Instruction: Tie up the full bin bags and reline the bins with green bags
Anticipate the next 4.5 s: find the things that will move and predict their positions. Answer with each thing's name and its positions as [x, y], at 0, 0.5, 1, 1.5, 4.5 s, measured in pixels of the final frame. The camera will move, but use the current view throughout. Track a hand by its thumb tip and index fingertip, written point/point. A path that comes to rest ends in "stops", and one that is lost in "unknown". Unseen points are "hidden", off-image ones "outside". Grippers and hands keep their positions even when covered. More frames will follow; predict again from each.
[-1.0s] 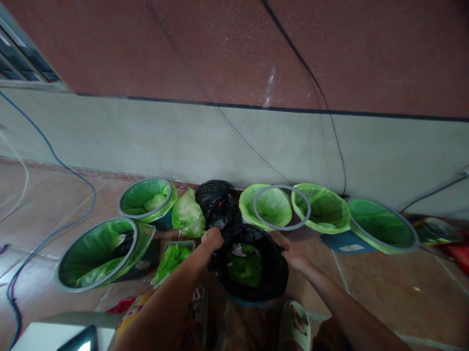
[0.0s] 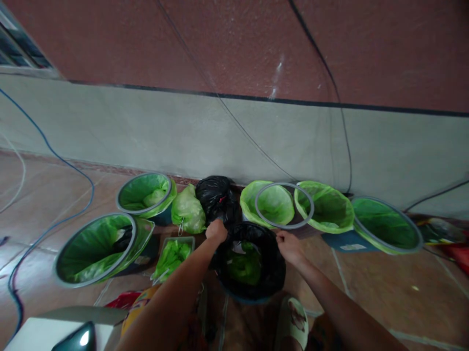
left hand: [223, 228]/[222, 228] [231, 224]/[225, 227] [228, 229]/[227, 229] [228, 224]/[226, 222] [269, 249]/[272, 252]
right hand: [277, 239]/[274, 242] [270, 229]/[270, 234] [273, 234]/[270, 234] [270, 229]/[268, 227] [283, 262]/[285, 266]

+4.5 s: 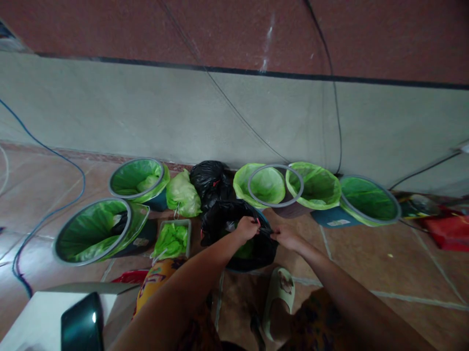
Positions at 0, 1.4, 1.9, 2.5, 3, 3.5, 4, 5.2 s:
black bin bag with red drawstring: [239, 235] [244, 237] [240, 236] [244, 241] [243, 247] [249, 245] [249, 243] [244, 241]
left hand: [259, 226]/[262, 228] [241, 216]/[237, 219] unknown
right hand: [272, 236]/[274, 240] [273, 216]/[273, 216] [275, 220]/[271, 217] [265, 217]/[263, 209] [247, 215]/[248, 226] [265, 201]/[264, 208] [264, 201]/[264, 207] [261, 219]/[260, 228]

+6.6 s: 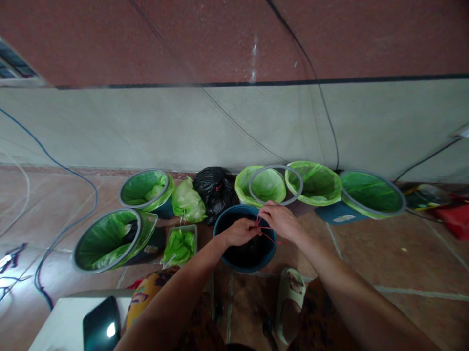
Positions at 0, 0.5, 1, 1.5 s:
left hand: [259, 232]/[261, 238] [253, 220]/[252, 233] [249, 227]/[254, 228] [254, 222]/[253, 223]
right hand: [260, 212]/[260, 217] [254, 227]/[253, 224] [260, 223]/[253, 223] [253, 226]/[249, 228]

